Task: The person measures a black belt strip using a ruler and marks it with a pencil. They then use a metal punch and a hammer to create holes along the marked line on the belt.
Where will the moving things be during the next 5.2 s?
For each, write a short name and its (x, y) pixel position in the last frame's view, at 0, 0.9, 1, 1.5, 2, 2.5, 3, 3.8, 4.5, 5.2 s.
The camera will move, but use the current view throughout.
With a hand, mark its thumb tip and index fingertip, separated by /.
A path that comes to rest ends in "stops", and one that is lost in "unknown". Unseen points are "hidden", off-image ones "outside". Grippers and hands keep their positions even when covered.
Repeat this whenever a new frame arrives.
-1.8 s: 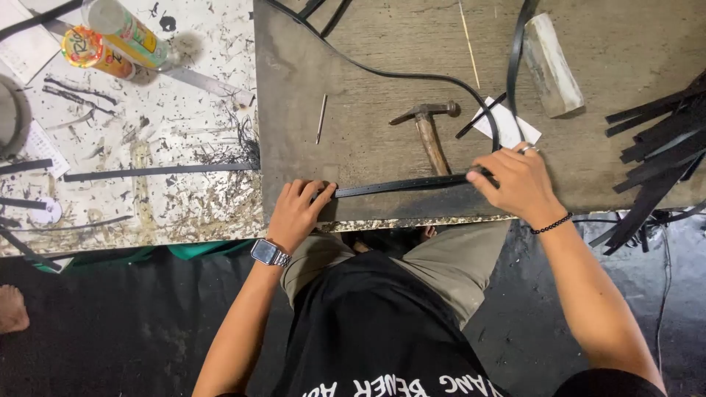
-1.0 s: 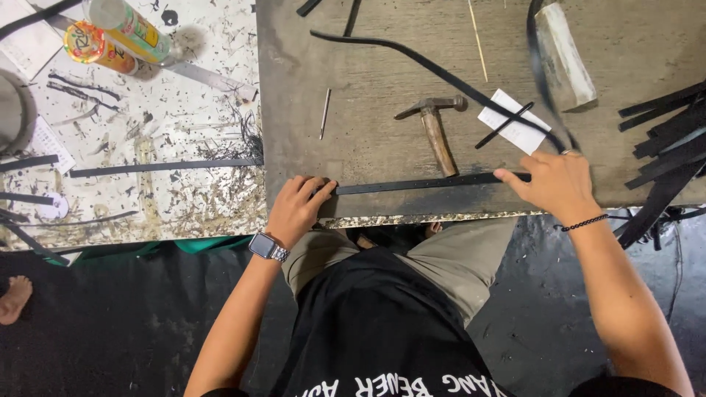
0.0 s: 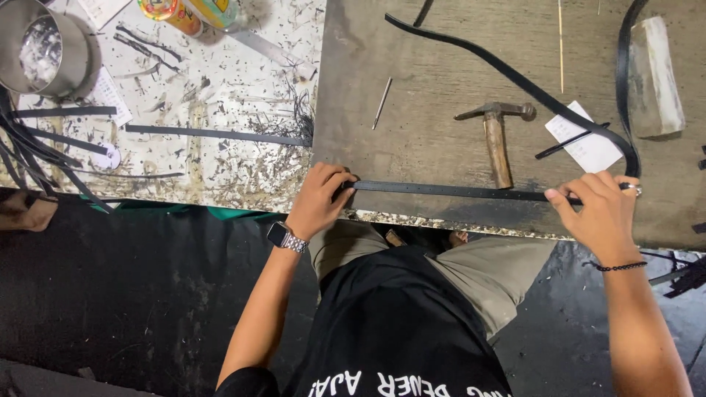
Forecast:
left hand: (352, 188)/(352, 179) (420, 219)/(410, 182) (417, 221)/(410, 183) (410, 214)/(411, 187) (410, 214)/(411, 187) (412, 211)/(415, 185) (413, 192)/(419, 184) (409, 187)/(415, 183) (441, 219)/(431, 186) (478, 234)/(468, 189)
right hand: (548, 191)/(564, 203) (542, 190)/(558, 205) (543, 190)/(556, 204) (546, 190)/(558, 204) (548, 192)/(559, 204) (556, 188)/(565, 210) (546, 193)/(549, 192) (541, 190)/(549, 193) (527, 196)/(535, 193) (521, 193)/(532, 193)

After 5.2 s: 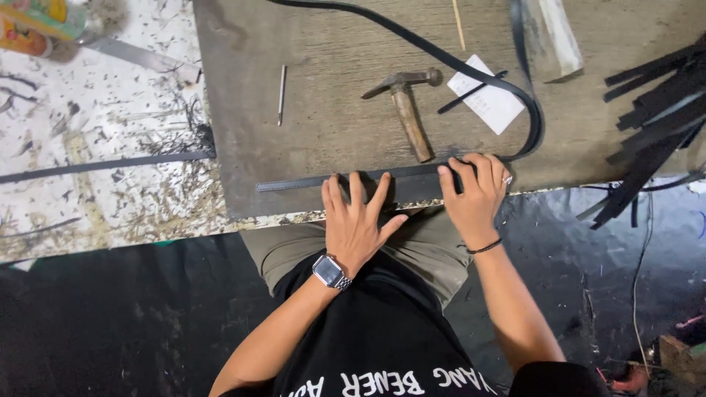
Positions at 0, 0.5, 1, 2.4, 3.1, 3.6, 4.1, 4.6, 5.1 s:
long black belt strips (stacked pair): (512, 158) (564, 150) (562, 156) (544, 162) stops
left hand: (405, 215)/(385, 174) (401, 210)/(385, 173) (404, 211)/(388, 175) (415, 218)/(393, 173) (422, 214)/(407, 172) (414, 215)/(406, 174) (415, 214)/(405, 174) (374, 196)/(372, 177) (297, 189)/(300, 182)
right hand: (441, 165)/(451, 163) (540, 145)/(564, 158) (517, 159)/(507, 155) (474, 166)/(464, 159) (451, 173)/(442, 167) (439, 184)/(440, 167) (443, 182)/(440, 170) (442, 169)/(443, 168) (444, 169)/(442, 169)

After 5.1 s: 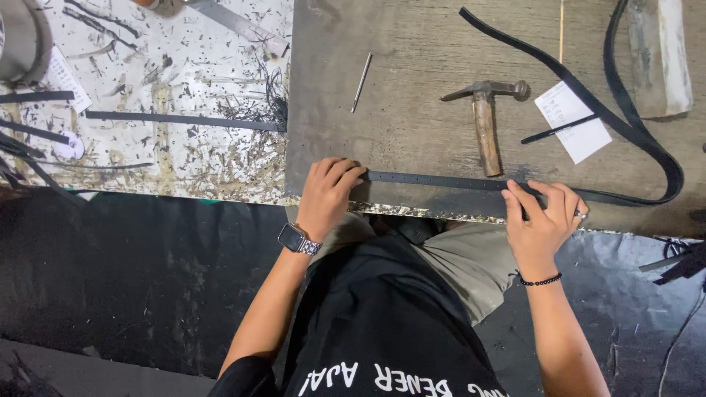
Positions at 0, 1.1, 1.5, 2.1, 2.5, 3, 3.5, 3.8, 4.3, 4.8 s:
long black belt strips (stacked pair): (633, 201) (648, 202) (648, 202) (667, 205) (605, 200) (646, 204) stops
long thin wooden stick: (561, 30) (561, 30) (561, 30) (561, 30) outside (601, 192) (583, 205) (582, 205) (533, 202) (526, 206)
left hand: (356, 176)/(361, 170) (492, 227)/(501, 189) (498, 233)/(510, 190) (504, 235)/(508, 189) (500, 238)/(508, 189) (491, 231)/(507, 191) (478, 234)/(498, 191) (476, 232)/(498, 191) stops
right hand: (510, 186)/(508, 186) (518, 186)/(523, 180) (528, 187)/(527, 183) (566, 30)/(573, 19) (593, 11)/outside (558, 180)/(561, 184) (533, 189)/(534, 190) (548, 186)/(553, 187) (513, 195)/(511, 181) (505, 188)/(506, 184)

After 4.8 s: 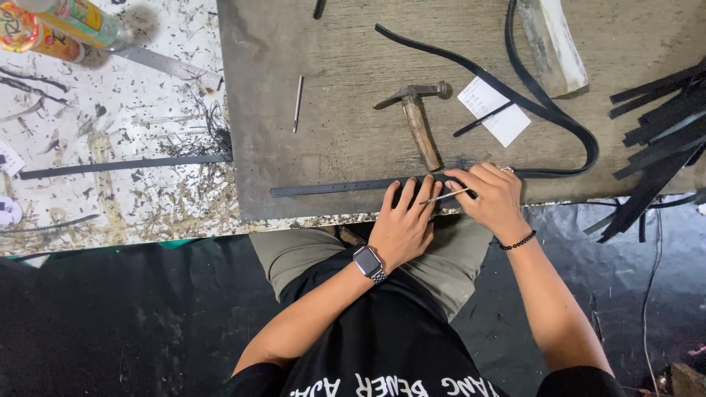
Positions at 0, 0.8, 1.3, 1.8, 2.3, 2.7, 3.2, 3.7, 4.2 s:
long black belt strips (stacked pair): (563, 173) (573, 176) (572, 176) (575, 183) (570, 183) (559, 169) (573, 183) (581, 181) (580, 178)
long thin wooden stick: (466, 191) (490, 43) (488, 37) stops
short yellowish marking pencil: hidden hidden hidden hidden hidden hidden (623, 168) (602, 176) (615, 195)
left hand: (428, 223)/(439, 183) (435, 225)/(440, 181) (431, 227)/(441, 186) (435, 229)/(440, 188) (434, 231)/(447, 191) (432, 223)/(440, 188) (438, 229)/(451, 191) stops
right hand: (448, 179)/(448, 175) (490, 59)/(508, 19) (449, 179)/(449, 175) (451, 181)/(448, 179) (455, 183)/(455, 177) (561, 276)/(558, 260) (587, 189)/(582, 184) (595, 172)/(599, 171) (583, 202)/(605, 196)

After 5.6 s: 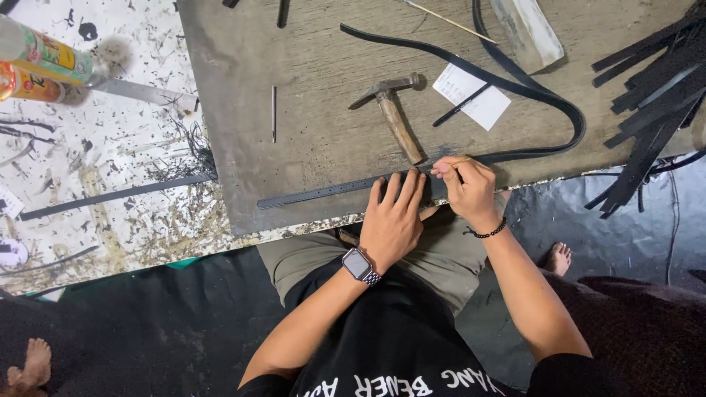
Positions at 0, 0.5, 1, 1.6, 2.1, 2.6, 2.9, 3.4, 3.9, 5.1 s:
short yellowish marking pencil: (450, 164) (449, 167) (449, 167) (447, 166) (437, 171) (433, 171) (430, 173) (424, 176) (421, 177) (407, 178)
left hand: (414, 214)/(423, 176) (414, 217)/(423, 177) (413, 217)/(422, 177) (403, 220)/(408, 181) (407, 222)/(408, 179) (404, 223)/(408, 180) (408, 222)/(408, 181) (386, 218)/(392, 184) (389, 221)/(393, 184) (375, 186)/(372, 179)
right hand: (441, 162)/(437, 169) (434, 165)/(431, 168) (438, 164)/(434, 171) (438, 163)/(429, 165) (421, 170)/(422, 173) (419, 172)/(418, 171) (421, 170)/(414, 172) (413, 173)/(409, 175) (404, 177)/(407, 179) (391, 178)/(395, 181)

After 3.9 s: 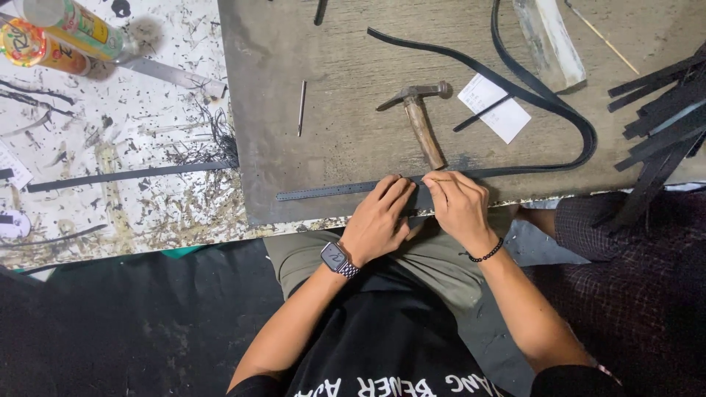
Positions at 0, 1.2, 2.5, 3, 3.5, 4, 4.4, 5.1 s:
long black belt strips (stacked pair): (563, 168) (559, 167) (554, 168) (552, 168) (550, 170) (548, 171) (544, 170) (542, 173)
short yellowish marking pencil: (445, 180) (432, 180) (415, 178) (415, 179) (405, 183) (393, 182) stops
left hand: (406, 222)/(414, 185) (395, 187)/(394, 179) (391, 188)/(389, 181) (365, 189)/(364, 184) (365, 189)/(364, 187) (365, 190)/(363, 186) (365, 191)/(362, 185) (354, 192)/(350, 186)
right hand: (427, 179)/(428, 182) (413, 179)/(417, 183) (398, 180)/(402, 184) (400, 179)/(400, 183) (385, 181)/(390, 186) (376, 183)/(380, 188) (373, 186)/(375, 187) (371, 184)/(374, 185)

